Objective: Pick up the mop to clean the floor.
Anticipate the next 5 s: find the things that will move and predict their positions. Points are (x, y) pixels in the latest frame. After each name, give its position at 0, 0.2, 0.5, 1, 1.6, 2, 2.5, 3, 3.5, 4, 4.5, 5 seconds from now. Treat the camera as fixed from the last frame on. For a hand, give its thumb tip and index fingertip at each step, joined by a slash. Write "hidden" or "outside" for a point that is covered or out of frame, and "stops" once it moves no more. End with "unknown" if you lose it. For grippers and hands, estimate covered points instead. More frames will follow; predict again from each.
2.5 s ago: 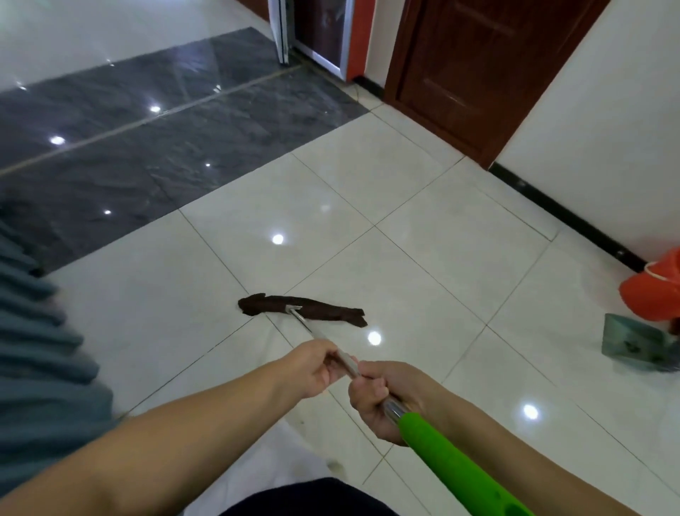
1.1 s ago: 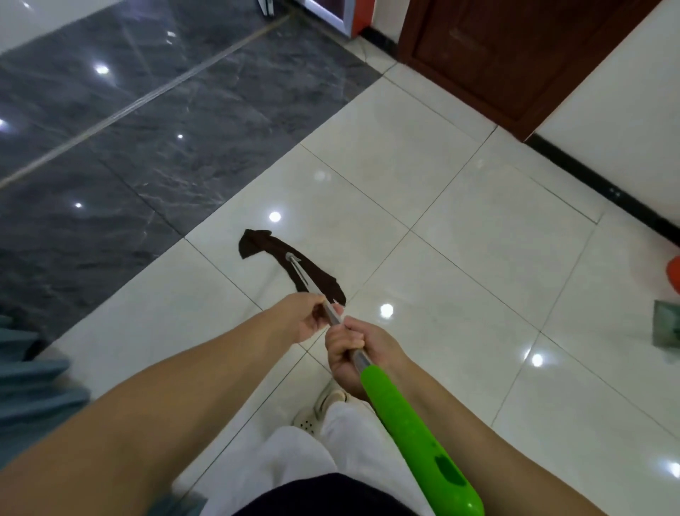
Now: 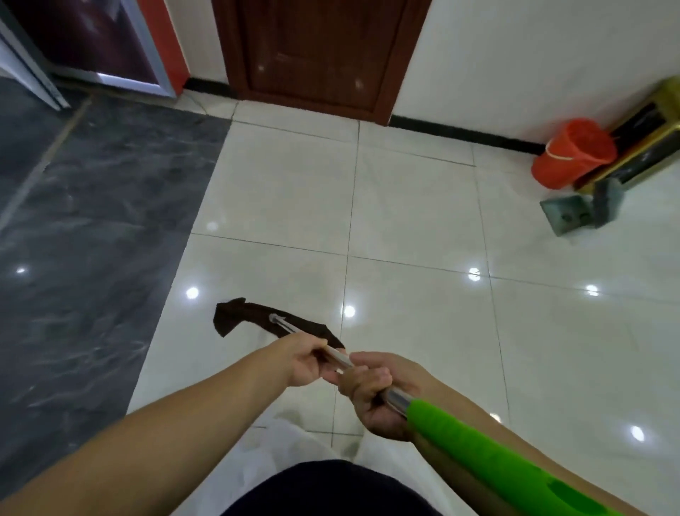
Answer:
green-handled mop with brown cloth: (331, 354) (315, 372) (326, 404) outside outside outside outside outside outside outside outside outside
left hand: (327, 344)/(339, 352) (313, 357)/(320, 365) (330, 393)/(334, 402) (371, 505)/outside outside outside outside outside outside outside outside (532, 497)/outside

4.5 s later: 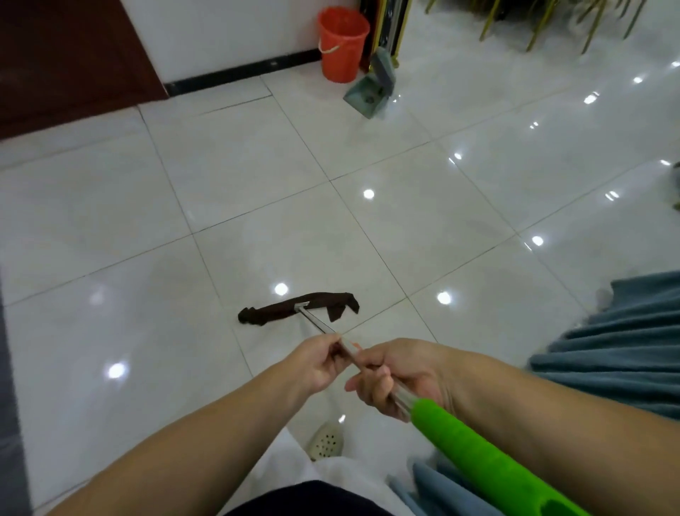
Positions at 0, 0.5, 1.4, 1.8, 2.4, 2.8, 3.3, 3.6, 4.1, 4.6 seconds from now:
green-handled mop with brown cloth: (340, 343) (284, 296) (195, 132) (213, 78) outside outside outside outside outside outside
left hand: (342, 345)/(346, 345) (283, 293)/(291, 296) (215, 151)/(215, 146) (226, 102)/(229, 95) (232, 21)/(234, 15) outside outside outside outside outside
right hand: (348, 366)/(354, 381) (284, 309)/(289, 306) (193, 134)/(193, 125) (211, 78)/(210, 69) outside outside outside outside outside outside

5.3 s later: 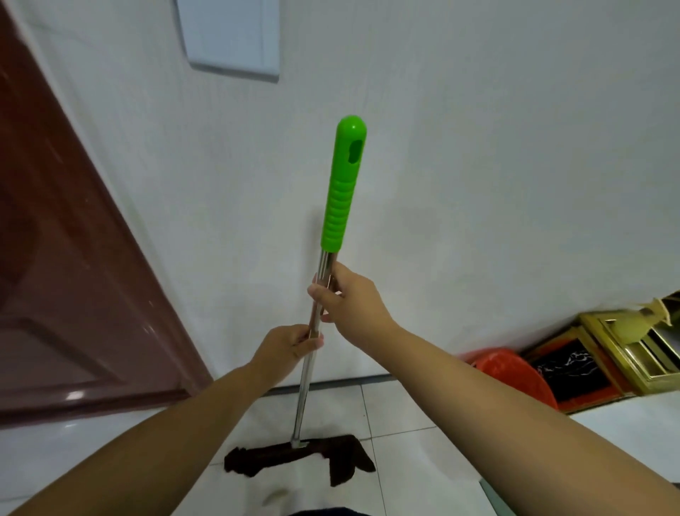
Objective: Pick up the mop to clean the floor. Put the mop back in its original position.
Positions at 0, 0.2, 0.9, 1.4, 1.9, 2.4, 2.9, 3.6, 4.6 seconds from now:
green-handled mop with brown cloth: (317, 314) (307, 307) (287, 375) stops
grey-green broom and dustpan set: (592, 480) (592, 480) (592, 480) (592, 480) (592, 480) (592, 480) (592, 480) outside outside
left hand: (325, 336)/(319, 347) (311, 323)/(306, 336) (292, 319)/(282, 308) (374, 363)/(371, 354) outside outside outside outside outside
right hand: (310, 284)/(315, 286) (295, 273)/(299, 275) (316, 302)/(310, 294) (399, 372)/(390, 365) outside outside outside outside outside

